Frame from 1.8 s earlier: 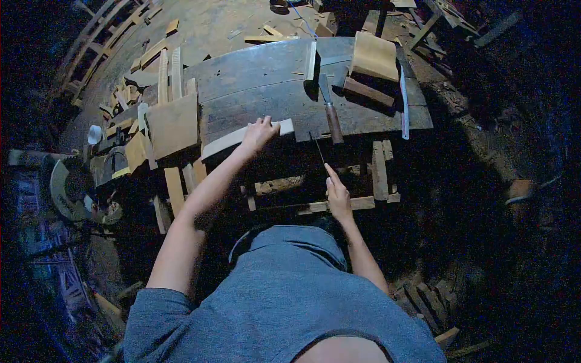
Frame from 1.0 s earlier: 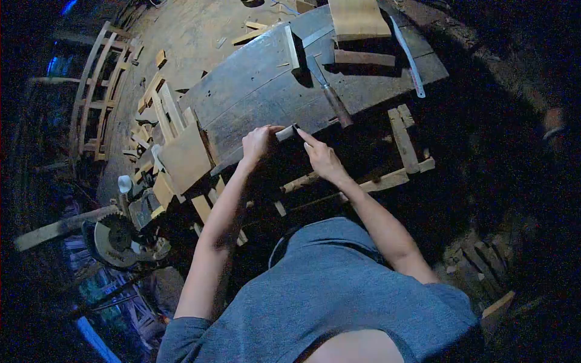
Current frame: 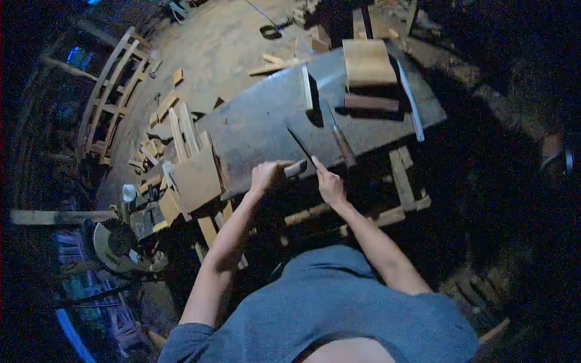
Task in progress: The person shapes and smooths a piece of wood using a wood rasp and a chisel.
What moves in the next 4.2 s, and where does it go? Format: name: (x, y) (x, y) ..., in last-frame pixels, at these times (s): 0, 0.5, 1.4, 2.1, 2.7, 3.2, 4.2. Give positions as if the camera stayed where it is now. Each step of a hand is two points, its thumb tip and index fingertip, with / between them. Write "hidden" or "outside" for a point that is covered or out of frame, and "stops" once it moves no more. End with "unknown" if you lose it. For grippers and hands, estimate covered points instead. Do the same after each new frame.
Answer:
curved pale wood piece: (277, 177) (270, 179) (282, 199) (271, 188) (260, 196) (264, 189) (271, 190)
long thin rasp with pale handle: (305, 150) (311, 133) stops
left hand: (280, 175)/(289, 164) (235, 167)/(245, 151) (254, 161)/(230, 146) (247, 174)/(271, 162) (226, 184)/(255, 165) (227, 187)/(260, 172) (245, 184)/(275, 173)
right hand: (317, 170)/(315, 154) (305, 176)/(299, 171) (306, 234)/(304, 224) (305, 215)/(302, 202) (301, 234)/(300, 215) (311, 226)/(310, 211) (302, 206)/(303, 182)

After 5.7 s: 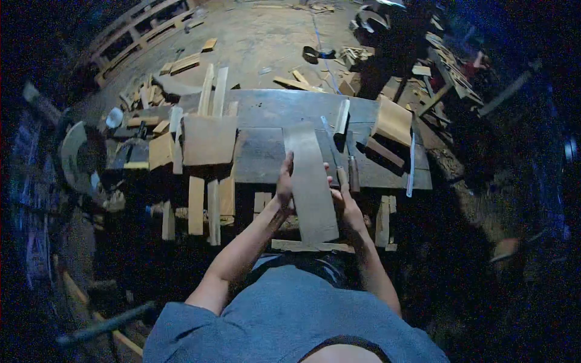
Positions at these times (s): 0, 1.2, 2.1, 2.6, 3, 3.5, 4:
curved pale wood piece: (310, 183) (279, 213) (310, 194) (316, 191) (318, 193) (319, 196) (318, 199)
left hand: (289, 151)/(321, 156) (257, 195)/(283, 196) (298, 146)/(304, 147) unknown
right hand: (343, 185)/(323, 187) (329, 221)/(314, 227) (327, 239)/(324, 216) (333, 236)/(329, 211) (333, 237)/(331, 214) (333, 219)/(327, 212) (341, 202)/(324, 208)

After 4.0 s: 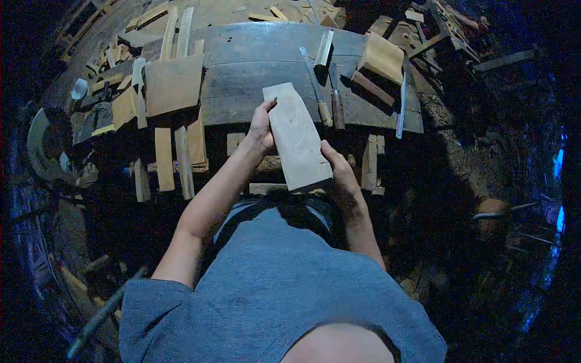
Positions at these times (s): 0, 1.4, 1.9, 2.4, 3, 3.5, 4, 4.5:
curved pale wood piece: (297, 138) (292, 118) (312, 128) (277, 121) (264, 91) (254, 92) (259, 107) (245, 109)
chisel with dark brown handle: (336, 96) (336, 96) (336, 96) (336, 96) (336, 96) (337, 92) (351, 119) (345, 127)
left hand: (274, 98)/(295, 100) (301, 115)/(293, 92) (329, 137)/(301, 74) (272, 105)/(273, 106) (245, 114)/(252, 78) (249, 100)/(261, 80) (270, 112)/(275, 98) (268, 102)/(273, 79)
right hand: (323, 142)/(304, 148) (284, 172)/(312, 129) (294, 169)/(307, 147) (282, 169)/(300, 131) (309, 124)/(319, 112) (325, 106)/(343, 95) (345, 130)/(356, 120) (337, 141)/(347, 130)

